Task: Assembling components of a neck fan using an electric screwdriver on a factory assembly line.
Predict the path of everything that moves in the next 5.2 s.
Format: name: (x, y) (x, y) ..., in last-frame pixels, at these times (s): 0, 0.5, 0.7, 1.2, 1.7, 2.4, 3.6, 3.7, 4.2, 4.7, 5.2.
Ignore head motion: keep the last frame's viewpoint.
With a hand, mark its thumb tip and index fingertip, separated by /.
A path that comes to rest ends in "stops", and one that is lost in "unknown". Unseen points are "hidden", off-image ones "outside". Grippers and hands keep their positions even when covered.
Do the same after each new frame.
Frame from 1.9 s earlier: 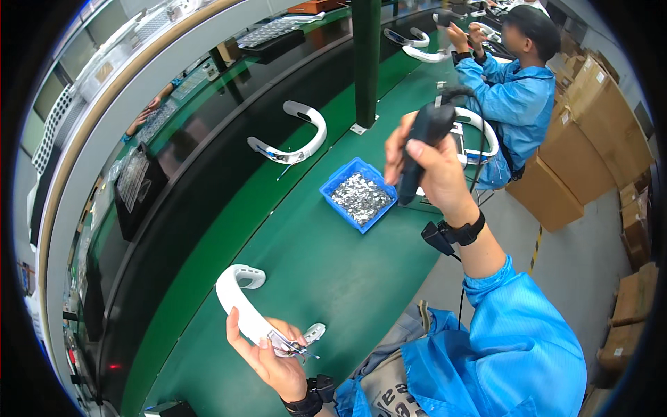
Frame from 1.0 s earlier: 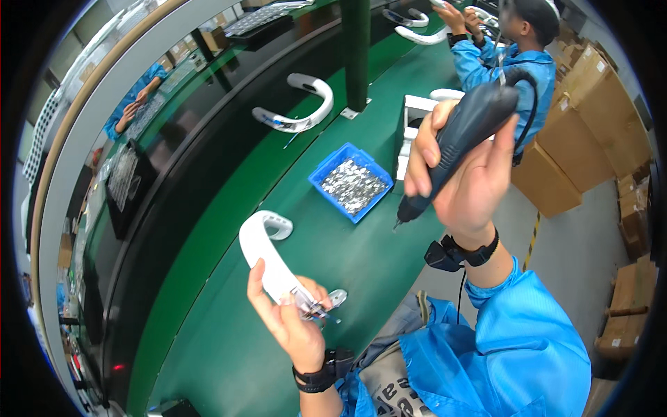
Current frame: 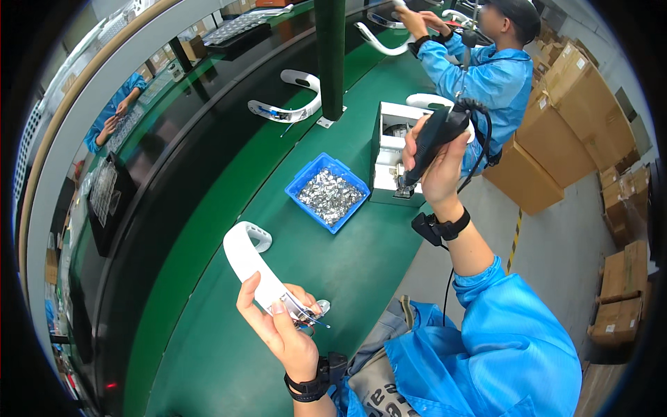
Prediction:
black electric screwdriver: (430, 144) (444, 145) (415, 158) (282, 220) (262, 261) (268, 285) (448, 171) (443, 174) (412, 229) (381, 243) (422, 219)
white U-shaped neck fan: (253, 269) (246, 289) (239, 299) (224, 319) (282, 336) (298, 342) (262, 280) (258, 283) (233, 288) (216, 289) (242, 284)
left hand: (276, 299)/(257, 271) (278, 296)/(259, 270) (280, 293)/(263, 267) (279, 293)/(261, 266) (283, 289)/(266, 261) (287, 289)/(260, 260) (328, 274)/(306, 244) (328, 274)/(307, 244) (323, 277)/(303, 244) (327, 279)/(305, 247) (304, 286)/(280, 255)
right hand: (475, 133)/(417, 132) (502, 125)/(426, 132) (499, 113)/(374, 141) (437, 142)/(200, 253) (360, 260)/(210, 283) (357, 297)/(217, 286) (515, 141)/(426, 156) (521, 144)/(428, 159) (523, 222)/(377, 228) (488, 232)/(312, 248) (513, 209)/(376, 217)

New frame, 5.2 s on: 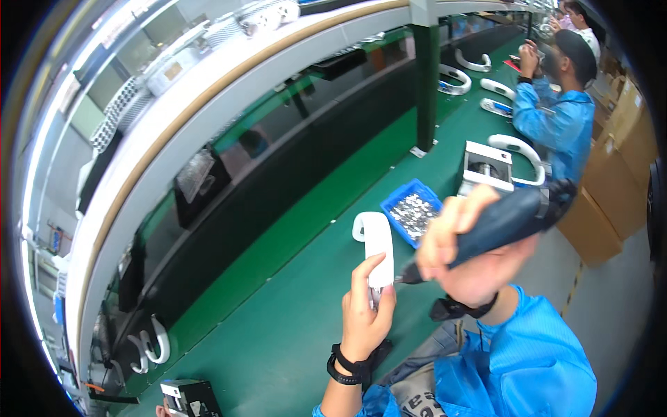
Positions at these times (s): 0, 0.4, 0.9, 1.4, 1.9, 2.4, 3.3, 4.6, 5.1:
black electric screwdriver: (492, 227) (468, 235) (433, 229) (437, 240) (439, 238) (431, 246) (458, 209) (454, 173) (454, 173)
white U-shaped neck fan: (377, 242) (283, 240) (355, 163) stops
left hand: (385, 284)/(372, 254) (279, 262)/(269, 243) (397, 299)/(403, 293) (398, 302)/(404, 296) (402, 298)/(406, 293) (407, 299)/(405, 295) (390, 297)/(385, 284) (350, 294)/(358, 289) (356, 294)/(364, 289)
right hand: (555, 228)/(462, 222) (516, 228)/(449, 230) (477, 207)/(413, 231) (478, 214)/(416, 239) (482, 216)/(419, 235) (476, 228)/(409, 243) (490, 205)/(437, 198) (424, 248)/(423, 236) (439, 243)/(437, 232)

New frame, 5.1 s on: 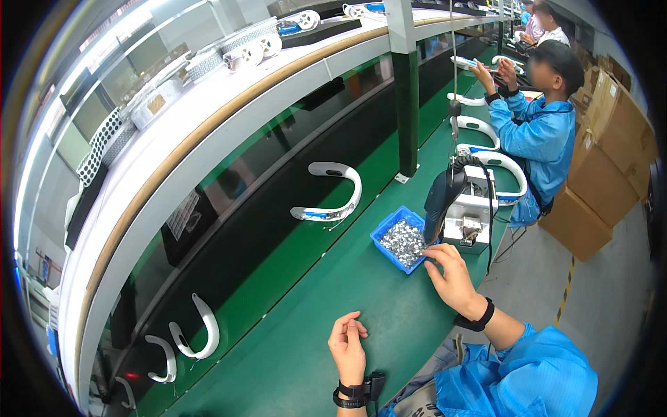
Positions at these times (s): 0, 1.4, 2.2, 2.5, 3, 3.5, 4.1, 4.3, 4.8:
white U-shaped neck fan: (171, 368) (171, 368) (171, 368) (171, 368) (182, 337) (153, 411) (258, 354) (255, 352) (278, 349)
small silver metal clip: hidden (353, 309) (338, 319) (338, 318) (338, 315) (337, 317) (328, 340) (326, 342) hidden
left hand: (352, 319)/(360, 314) (348, 311)/(352, 312) (323, 327)/(331, 329) (227, 338)/(219, 335) (209, 327)/(206, 329) (271, 345)/(237, 332) (335, 348)/(291, 319) (328, 344)/(293, 320) (332, 350)/(300, 330)
right hand: (428, 265)/(425, 254) (353, 308)/(352, 302) (342, 317)/(344, 320) (341, 312)/(344, 316) (342, 313)/(345, 315) (340, 316)/(344, 318) (335, 343)/(336, 340) (328, 341)/(338, 337) (370, 299)/(370, 291)

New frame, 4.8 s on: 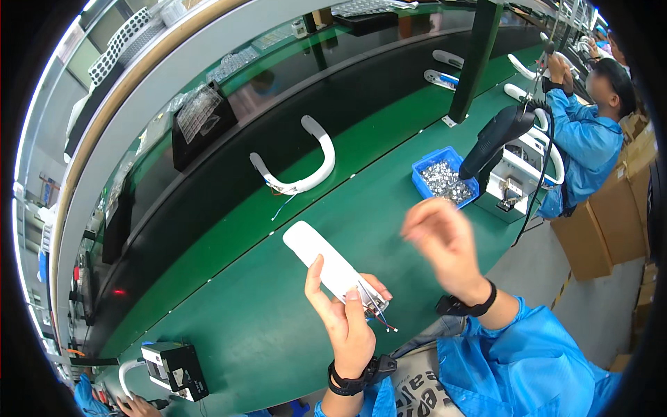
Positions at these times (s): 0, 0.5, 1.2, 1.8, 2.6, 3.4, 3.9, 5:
black electric screwdriver: (495, 139) (495, 130) (578, 150) (570, 177) (554, 177) (575, 163) (557, 168) (553, 211)
white U-shaped neck fan: (328, 264) (539, 215) (526, 178) (504, 245) (477, 249) (473, 212) (473, 206) (402, 220)
left hand: (353, 288)/(318, 257) (362, 282)/(341, 249) (398, 250)/(376, 209) (396, 252)/(377, 220) (398, 253)/(366, 220) (389, 251)/(373, 214) (398, 247)/(375, 213) (403, 254)/(384, 218)
right hand: (412, 233)/(415, 223) (498, 128)/(484, 99) (607, 163)/(496, 150) (580, 196)/(472, 199) (561, 179)/(428, 200) (603, 173)/(541, 152) (581, 170)/(531, 167) (595, 227)/(480, 209)

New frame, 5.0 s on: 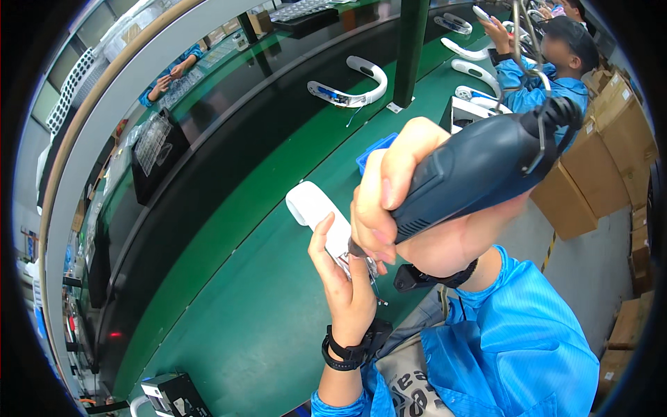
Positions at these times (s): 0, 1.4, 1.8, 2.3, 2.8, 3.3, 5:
black electric screwdriver: (459, 177) (463, 143) (445, 116) stops
white U-shaped neck fan: (325, 219) (273, 182) (240, 185) (339, 147) stops
left hand: (356, 251)/(330, 217) (278, 211)/(264, 191) (231, 198)/(222, 192) (329, 247)/(318, 259) (346, 256)/(331, 266) (464, 320)/(460, 319) (463, 312)/(463, 307)
right hand: (561, 186)/(400, 191) (432, 175)/(432, 148) (431, 216)/(432, 201) (355, 269)/(338, 246) (366, 277)/(365, 267) (448, 331)/(452, 327) (463, 297)/(457, 292)

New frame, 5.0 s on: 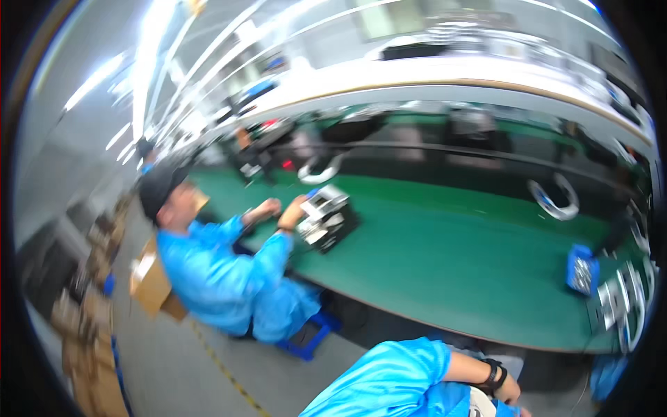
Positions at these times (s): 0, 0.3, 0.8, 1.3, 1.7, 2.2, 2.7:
left hand: (498, 406)/(501, 404) (509, 379)/(512, 377) (512, 394)/(520, 393) (513, 412)/(513, 413) (505, 389)/(505, 385) (440, 321)/(444, 323) (427, 289)/(428, 290)
right hand: (512, 394)/(513, 388) (522, 342)/(522, 336) (529, 357)/(530, 351) (527, 415)/(527, 416) (516, 395)/(517, 394) (526, 375)/(524, 372) (525, 304)/(524, 301)

